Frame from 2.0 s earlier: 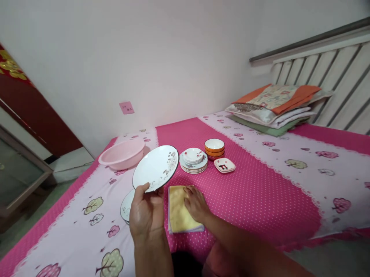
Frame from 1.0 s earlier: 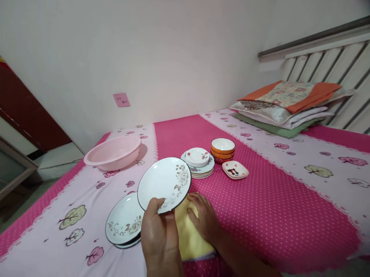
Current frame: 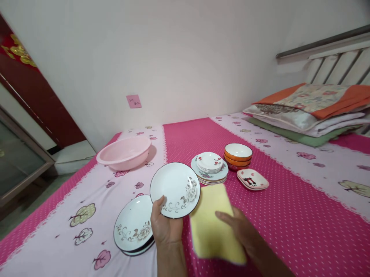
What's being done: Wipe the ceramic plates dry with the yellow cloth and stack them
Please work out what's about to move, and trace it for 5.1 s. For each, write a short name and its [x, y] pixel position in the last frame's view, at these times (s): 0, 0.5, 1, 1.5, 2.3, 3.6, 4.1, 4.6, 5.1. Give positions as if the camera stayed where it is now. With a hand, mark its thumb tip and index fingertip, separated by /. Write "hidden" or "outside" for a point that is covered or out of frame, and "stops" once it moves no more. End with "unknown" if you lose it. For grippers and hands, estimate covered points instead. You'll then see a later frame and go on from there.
white floral plate with dark rim: [175, 190] [182, 192] [196, 190] [193, 193] [200, 195] [200, 196] [211, 206] [218, 224] [190, 197]
yellow cloth: [215, 224] [205, 182] [191, 195] [212, 182] [218, 177] [236, 175] [213, 184] [229, 211] [214, 200]
left hand: [165, 194]/[165, 184] [161, 190]/[169, 182] [172, 191]/[184, 181] [173, 190]/[182, 181] [190, 191]/[193, 183] [195, 196]/[193, 196] [205, 200]/[205, 198] [211, 206]/[209, 200] [179, 192]/[179, 186]
right hand: [215, 212]/[211, 208] [204, 180]/[202, 166] [189, 206]/[184, 203] [210, 191]/[202, 187] [207, 181]/[203, 177] [240, 169]/[235, 157] [210, 186]/[206, 165] [210, 199]/[209, 183] [204, 185]/[200, 178]

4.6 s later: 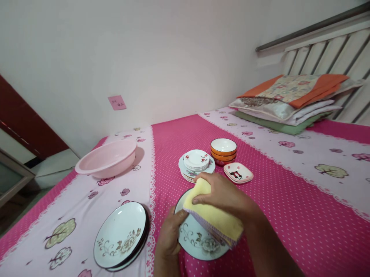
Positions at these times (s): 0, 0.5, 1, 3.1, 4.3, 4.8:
white floral plate with dark rim: [202, 226] [176, 200] [176, 194] hidden hidden [177, 200]
yellow cloth: [211, 212] [196, 202] [194, 199] [206, 180] [195, 202] [216, 175]
left hand: [193, 209]/[194, 202] [163, 196]/[165, 189] [160, 192]/[162, 186] unknown
right hand: [194, 200]/[193, 183] [186, 188]/[184, 179] [188, 184]/[184, 178] [205, 169]/[209, 158] [193, 212]/[181, 216] [222, 166]/[218, 154]

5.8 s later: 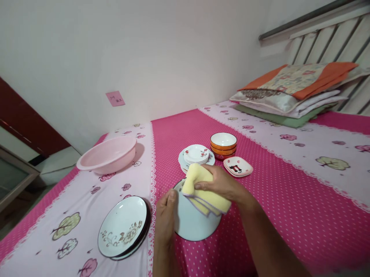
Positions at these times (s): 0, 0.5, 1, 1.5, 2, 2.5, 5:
white floral plate with dark rim: [195, 210] [169, 192] [195, 194] [182, 189] [169, 184] hidden [165, 168]
white floral plate with dark rim: [123, 226] [123, 226] [123, 226] [123, 226] [123, 226] [123, 226] [112, 208]
yellow cloth: [203, 190] [188, 189] [211, 186] [231, 155] [240, 152] [239, 152] [229, 154]
left hand: [176, 189]/[181, 187] [146, 195]/[151, 188] [175, 187]/[178, 192] [172, 194]/[172, 199] [166, 194]/[163, 190] unknown
right hand: [192, 186]/[191, 174] [182, 183]/[179, 175] [204, 184]/[200, 180] [238, 143]/[229, 144] [262, 137]/[238, 136] [262, 138]/[239, 136] [245, 139]/[230, 137]

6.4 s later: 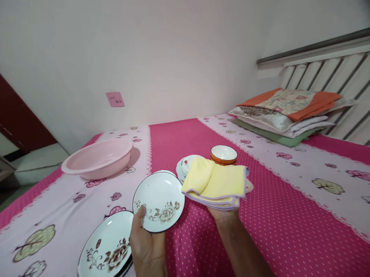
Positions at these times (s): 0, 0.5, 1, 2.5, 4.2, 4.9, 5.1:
white floral plate with dark rim: [159, 202] [144, 210] [167, 211] [162, 212] [180, 207] [163, 207] [166, 205]
yellow cloth: [214, 183] [200, 191] [188, 208] [171, 206] [173, 216] [187, 230] [178, 234]
left hand: [146, 204]/[146, 195] [131, 210]/[130, 202] [157, 202]/[158, 194] [150, 207]/[157, 194] [157, 205]/[166, 198] [149, 207]/[158, 194] [151, 208]/[165, 200]
right hand: [234, 171]/[218, 161] [209, 175]/[200, 176] [196, 181]/[188, 172] [159, 222]/[157, 201] [166, 205]/[162, 207] [184, 218]/[175, 215] [176, 227]/[165, 227]

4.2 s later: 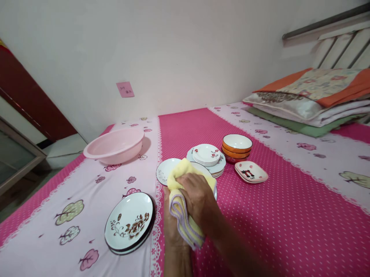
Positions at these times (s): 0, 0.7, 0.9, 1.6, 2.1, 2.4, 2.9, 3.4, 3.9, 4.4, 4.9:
white floral plate with dark rim: [192, 190] [175, 189] [178, 187] [193, 194] [211, 216] [213, 221] [201, 210] [169, 186] [194, 201] [170, 189] [194, 205]
yellow cloth: [186, 197] [199, 211] [190, 213] [219, 179] [209, 196] [215, 203] [221, 200] [187, 195] [213, 194] [191, 190] [212, 194]
left hand: [170, 187]/[179, 182] [163, 188]/[170, 178] [164, 189]/[177, 183] [183, 186]/[185, 179] [213, 204]/[211, 189] [211, 205]/[213, 200] [192, 195]/[194, 187] [160, 189]/[159, 182] [175, 185]/[173, 181] [152, 192]/[154, 183] [176, 185]/[178, 181]
right hand: [179, 186]/[175, 188] [196, 200]/[187, 197] [188, 207]/[178, 206] [216, 167]/[215, 162] [201, 196]/[196, 176] [208, 199]/[206, 192] [208, 189]/[200, 178] [184, 179]/[180, 176] [203, 181]/[199, 174] [189, 179]/[184, 173] [205, 183]/[197, 173]

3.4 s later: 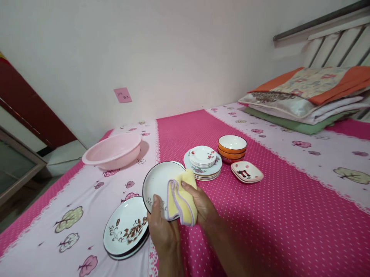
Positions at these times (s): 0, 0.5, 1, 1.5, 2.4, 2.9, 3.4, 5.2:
white floral plate with dark rim: [166, 190] [190, 203] [166, 193] [190, 207] [190, 192] [198, 188] [187, 183] [185, 188]
yellow cloth: [183, 198] [208, 196] [187, 193] [206, 196] [206, 185] [214, 172] [202, 179] [203, 200]
left hand: [157, 193]/[156, 186] [171, 188]/[169, 184] [149, 196]/[151, 187] [172, 189]/[174, 185] [172, 187]/[174, 187] [187, 193]/[187, 189] [184, 190]/[182, 187] [181, 194]/[179, 190]
right hand: [180, 182]/[177, 180] [198, 184]/[195, 176] [184, 182]/[180, 176] [199, 186]/[192, 176] [202, 179]/[197, 175] [213, 163]/[213, 161] [204, 176]/[199, 169] [210, 205]/[202, 208]

